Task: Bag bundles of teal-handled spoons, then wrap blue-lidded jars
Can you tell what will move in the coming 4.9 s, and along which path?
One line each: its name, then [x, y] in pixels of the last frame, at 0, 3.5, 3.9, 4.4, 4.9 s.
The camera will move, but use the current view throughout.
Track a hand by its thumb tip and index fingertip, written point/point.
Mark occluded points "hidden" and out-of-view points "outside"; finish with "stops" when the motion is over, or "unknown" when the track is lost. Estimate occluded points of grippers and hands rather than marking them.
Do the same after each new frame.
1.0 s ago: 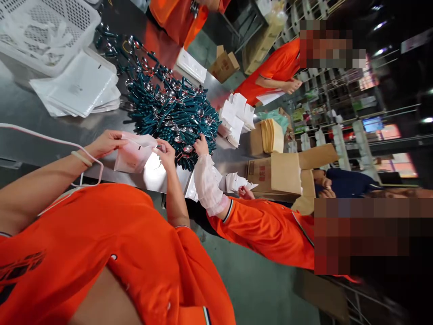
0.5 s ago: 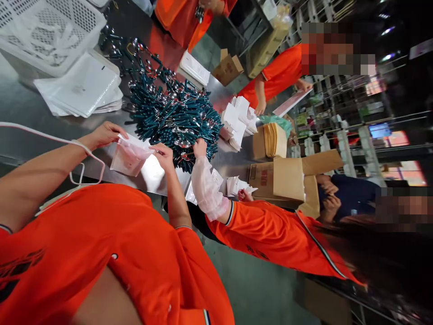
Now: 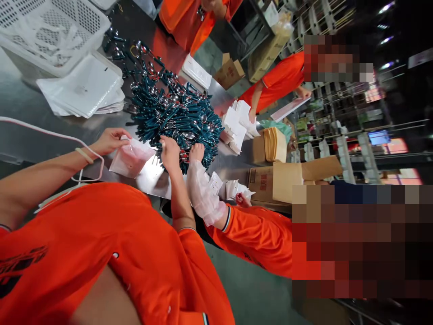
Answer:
left hand: [133, 142]/[129, 139] [137, 141]/[133, 144] [129, 149]/[125, 151] [127, 153]/[125, 153] [125, 149]/[123, 150]

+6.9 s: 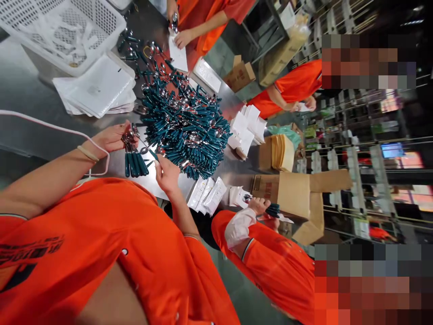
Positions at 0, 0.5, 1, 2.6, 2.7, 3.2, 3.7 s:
bundle of teal-handled spoons: [134, 155] hidden hidden [139, 145] [139, 144] [141, 155] [124, 157]
right hand: [155, 160]/[153, 156] [167, 146]/[165, 137] [132, 149]/[134, 141] [125, 156]/[133, 145] [129, 154]/[137, 143] [157, 149]/[155, 142] [166, 162]/[163, 159]

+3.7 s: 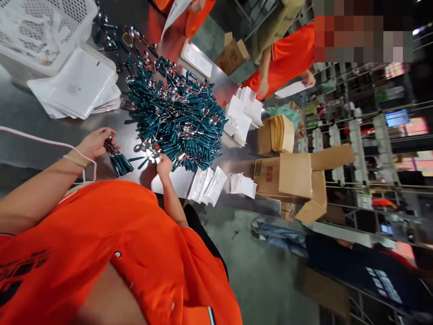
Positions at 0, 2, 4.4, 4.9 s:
bundle of teal-handled spoons: [117, 158] [136, 162] hidden hidden
white packaging bag: hidden [90, 148] [130, 159] [128, 160]
left hand: [114, 128]/[114, 133] [128, 163]/[124, 161] [123, 153]/[128, 149] [124, 160]/[128, 153]
right hand: [162, 158]/[159, 155] [135, 179]/[139, 173] [146, 157]/[152, 154] [134, 153]/[140, 154]

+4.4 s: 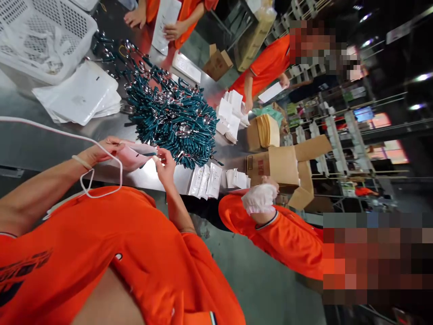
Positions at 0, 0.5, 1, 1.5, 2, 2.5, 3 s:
left hand: [128, 151]/[132, 148] [130, 157]/[132, 152] [141, 151]/[138, 152] [139, 146]/[134, 146] [143, 154]/[141, 153] [136, 151]/[133, 151] [136, 147]/[133, 144]
right hand: [149, 154]/[154, 152] [138, 151]/[142, 153] [152, 149]/[153, 154] [154, 157]/[160, 161] [134, 149]/[135, 148] [196, 142]/[191, 147] [150, 153]/[154, 154]

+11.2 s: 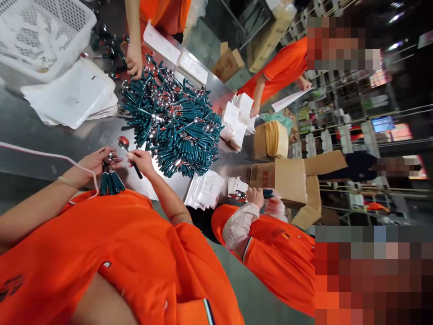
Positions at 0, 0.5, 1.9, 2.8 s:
right hand: [124, 154]/[123, 159] [147, 136]/[148, 136] unknown

